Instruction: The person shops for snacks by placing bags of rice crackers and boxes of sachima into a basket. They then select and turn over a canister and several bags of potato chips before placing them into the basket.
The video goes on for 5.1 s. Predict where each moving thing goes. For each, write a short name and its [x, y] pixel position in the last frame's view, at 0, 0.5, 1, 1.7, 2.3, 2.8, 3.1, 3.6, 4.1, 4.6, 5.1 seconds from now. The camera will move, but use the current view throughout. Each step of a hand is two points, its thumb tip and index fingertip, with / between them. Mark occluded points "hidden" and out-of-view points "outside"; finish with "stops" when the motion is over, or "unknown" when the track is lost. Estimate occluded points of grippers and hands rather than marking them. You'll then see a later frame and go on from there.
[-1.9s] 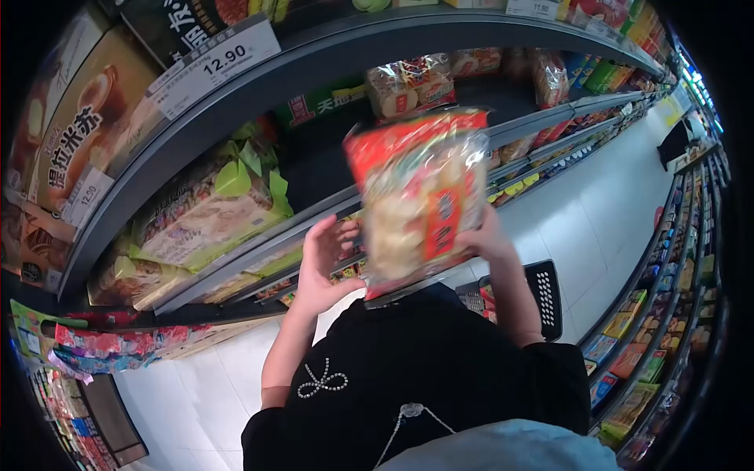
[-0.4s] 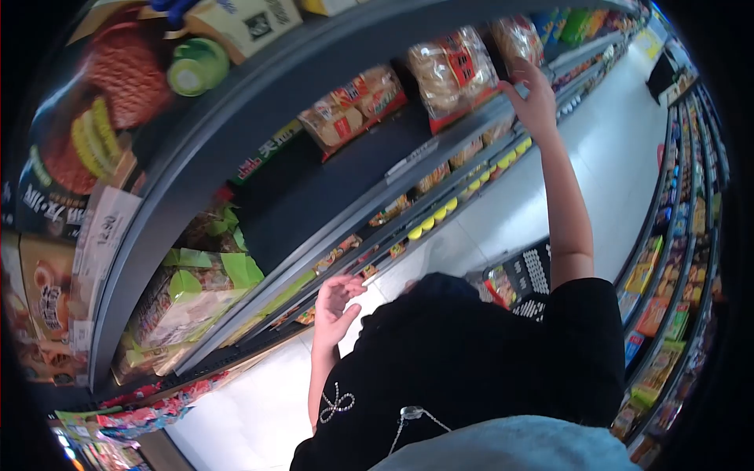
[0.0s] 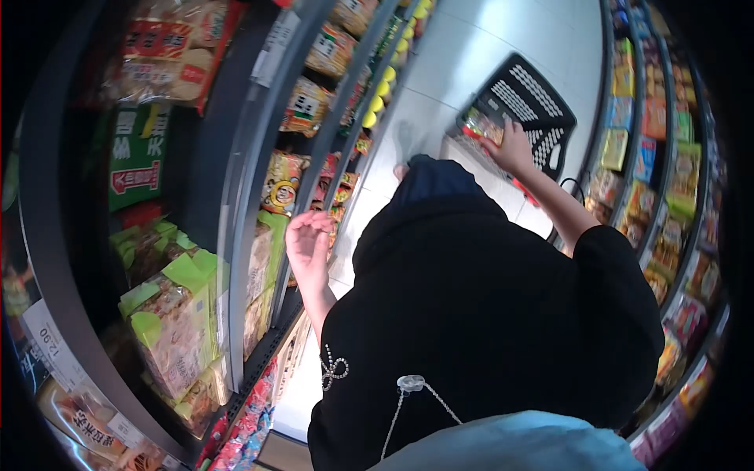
red and clear bag of rice crackers: [474, 133] [474, 133] [474, 133] [474, 133] [474, 133] [474, 133] [474, 133] [485, 117] [556, 81] [595, 132] [524, 311]
black shopping basket with red handle: [518, 121] [516, 144] [498, 167] [492, 171] [545, 163] [536, 137] [506, 133] [487, 145] [519, 120] [541, 160] [559, 262]
left hand: [328, 232]/[312, 214] [344, 270]/[336, 256] [386, 270]/[382, 258] [420, 259]/[418, 249] [476, 208]/[480, 207] [477, 206]/[484, 214] [471, 211]/[476, 214] [460, 230]/[461, 227] [471, 205]/[472, 207] [472, 188]/[479, 192] [392, 268]/[433, 232]
right hand: [482, 140]/[506, 120] [504, 172]/[509, 167] [481, 210]/[487, 205] [459, 216]/[457, 210] [484, 234]/[482, 224] [507, 169]/[507, 171] [480, 173]/[481, 174] [471, 176]/[470, 175] [497, 155]/[499, 154] [583, 142]/[578, 122] [604, 265]/[601, 271]

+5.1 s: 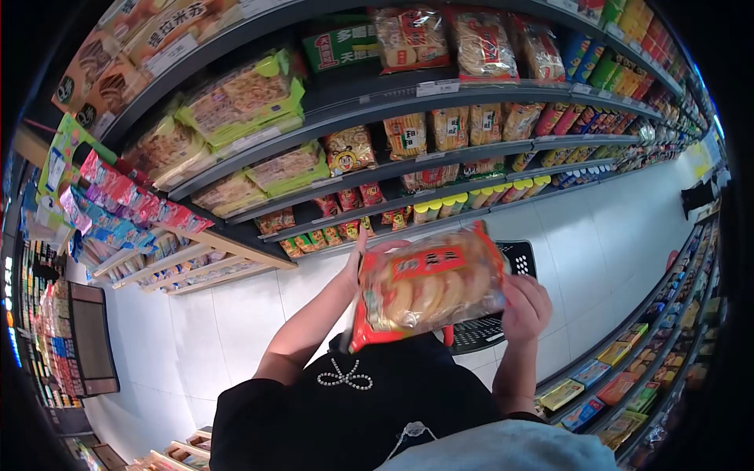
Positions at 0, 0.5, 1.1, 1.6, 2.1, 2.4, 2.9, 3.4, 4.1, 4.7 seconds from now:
red and clear bag of rice crackers: [429, 286] [382, 265] [333, 56] [377, 44] [359, 54] [353, 54] [350, 56] [352, 58] [341, 52] [344, 52]
black shopping basket with red handle: [490, 313] [490, 313] [490, 313] [490, 313] [474, 290] [475, 286] [484, 281] stops
left hand: [364, 228]/[403, 244] [325, 275]/[353, 252] [311, 122]/[301, 101] [351, 82]/[337, 58] [340, 80]/[335, 71] [332, 73]/[328, 66] [321, 61]/[313, 54] [339, 50]/[319, 54] [330, 48]/[307, 47] [328, 42]/[304, 47]
right hand: [512, 290]/[508, 284] [434, 224]/[459, 186] [414, 234]/[432, 201] [429, 254]/[433, 239] [431, 256]/[434, 242] [431, 258]/[433, 247] [436, 265]/[441, 253] [443, 276]/[446, 267] [439, 289]/[441, 281] [433, 296]/[437, 288]

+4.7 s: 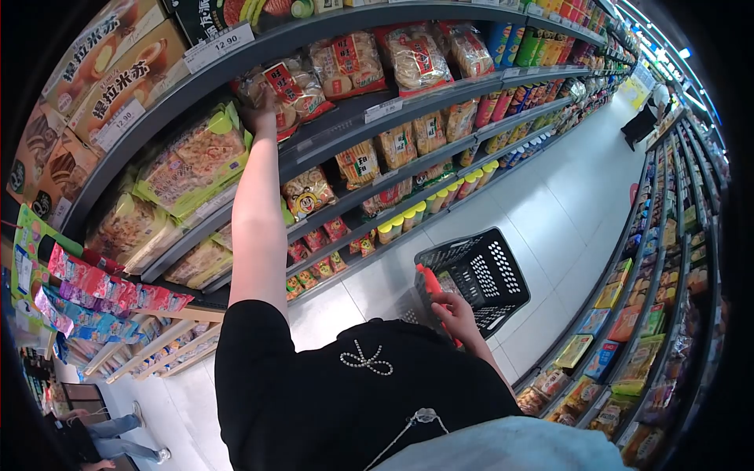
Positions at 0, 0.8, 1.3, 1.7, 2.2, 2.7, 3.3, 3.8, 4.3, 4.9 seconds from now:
red and clear bag of rice crackers: [284, 94] [288, 96] [291, 103] [291, 103] [291, 103] [286, 101] [286, 98] [342, 71] [359, 70] [358, 80]
black shopping basket with red handle: [475, 280] [473, 284] [477, 286] [482, 284] [493, 277] [491, 277] [485, 276] [486, 274] stops
left hand: [268, 87]/[244, 97] [274, 96]/[249, 96] [395, 233]/[390, 221] [455, 308]/[446, 318] [416, 212]/[405, 204] [285, 106]/[251, 124] [283, 112]/[261, 108] [335, 86]/[316, 75] [357, 82]/[333, 72] [408, 169]/[395, 158]
right hand: [433, 306]/[434, 298] [429, 314]/[430, 307] [437, 319]/[449, 312] [439, 317]/[447, 311] [453, 313]/[460, 309] [457, 307]/[464, 306] stops

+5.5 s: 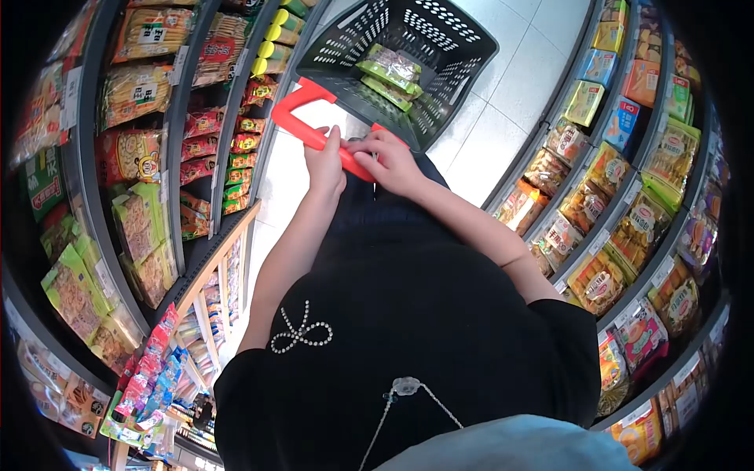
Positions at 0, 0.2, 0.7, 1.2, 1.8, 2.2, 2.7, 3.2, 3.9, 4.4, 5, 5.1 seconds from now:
black shopping basket with red handle: [398, 71] [400, 63] [391, 67] [383, 87] [380, 91] [378, 68] [360, 88] [175, 236] stops
green pack of sachima: [394, 68] [394, 68] [394, 68] [388, 80] [384, 88] [402, 80] [426, 38] [232, 213] [142, 286] [98, 260] [45, 181] [48, 172]
left hand: [334, 127]/[327, 127] [323, 134]/[318, 137] [294, 154]/[279, 150] [267, 182]/[251, 182] [256, 179]/[246, 180] [271, 157]/[259, 156] [298, 135]/[282, 139] [167, 295]/[167, 246] [157, 339]/[147, 320] [131, 336]/[113, 330] [88, 283]/[77, 274] [88, 280]/[78, 271]
right hand: [359, 159]/[361, 145] [409, 128]/[414, 130] [413, 90]/[417, 91] [406, 97]/[417, 84] [392, 100]/[403, 94] [406, 84]/[421, 86] [476, 72]/[464, 44] [290, 247]/[266, 169] [156, 322]/[129, 282] [119, 265]/[86, 243] [18, 204]/[25, 175] [21, 190]/[29, 162]

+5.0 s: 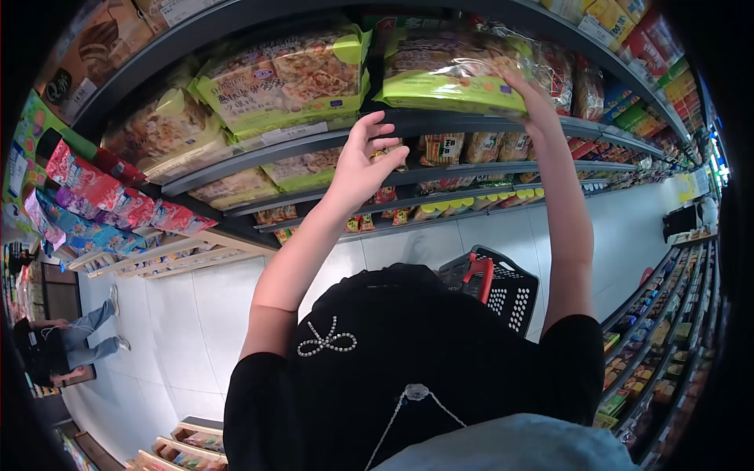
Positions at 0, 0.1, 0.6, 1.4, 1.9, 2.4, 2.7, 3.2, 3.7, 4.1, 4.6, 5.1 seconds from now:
black shopping basket with red handle: [492, 288] [492, 288] [492, 288] [492, 288] [492, 288] [492, 288] [492, 288] [508, 308] [513, 326] [506, 315] [447, 303] [408, 311]
green pack of sachima: [454, 73] [442, 67] [419, 83] [419, 84] [418, 85] [415, 88] [404, 88] stops
left hand: [404, 152]/[384, 116] [402, 152]/[387, 120] [388, 166]/[379, 151] [394, 173]/[386, 159] [395, 176]/[388, 164] [394, 186]/[388, 173] [387, 222]/[385, 211] [420, 300]/[421, 292] [449, 316]/[441, 296] [435, 295]/[426, 282] [420, 299]/[407, 287] [418, 289]/[404, 282]
right hand: [508, 73]/[503, 76] [490, 59]/[488, 65] [447, 69]/[462, 69] [458, 56]/[443, 46] [458, 65]/[462, 50] [432, 97]/[442, 66] [456, 255]/[471, 241] [467, 324]/[478, 325] [432, 322]/[441, 316] [457, 347]/[456, 345] [438, 324]/[437, 325] [419, 316]/[424, 319]

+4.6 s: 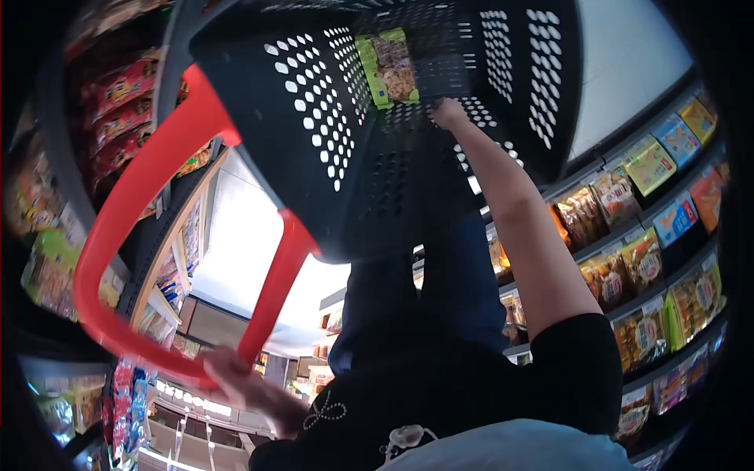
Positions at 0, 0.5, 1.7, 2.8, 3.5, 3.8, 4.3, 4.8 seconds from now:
black shopping basket with red handle: [395, 106] [364, 130] hidden hidden hidden hidden hidden hidden
green pack of sachima: [389, 68] [388, 67] [631, 329] hidden hidden hidden hidden hidden
left hand: [204, 356]/[179, 345] [196, 319]/[174, 327] [254, 408]/[217, 383] unknown
right hand: [437, 109]/[440, 109] [409, 98]/[423, 93] [652, 312]/[653, 277] unknown

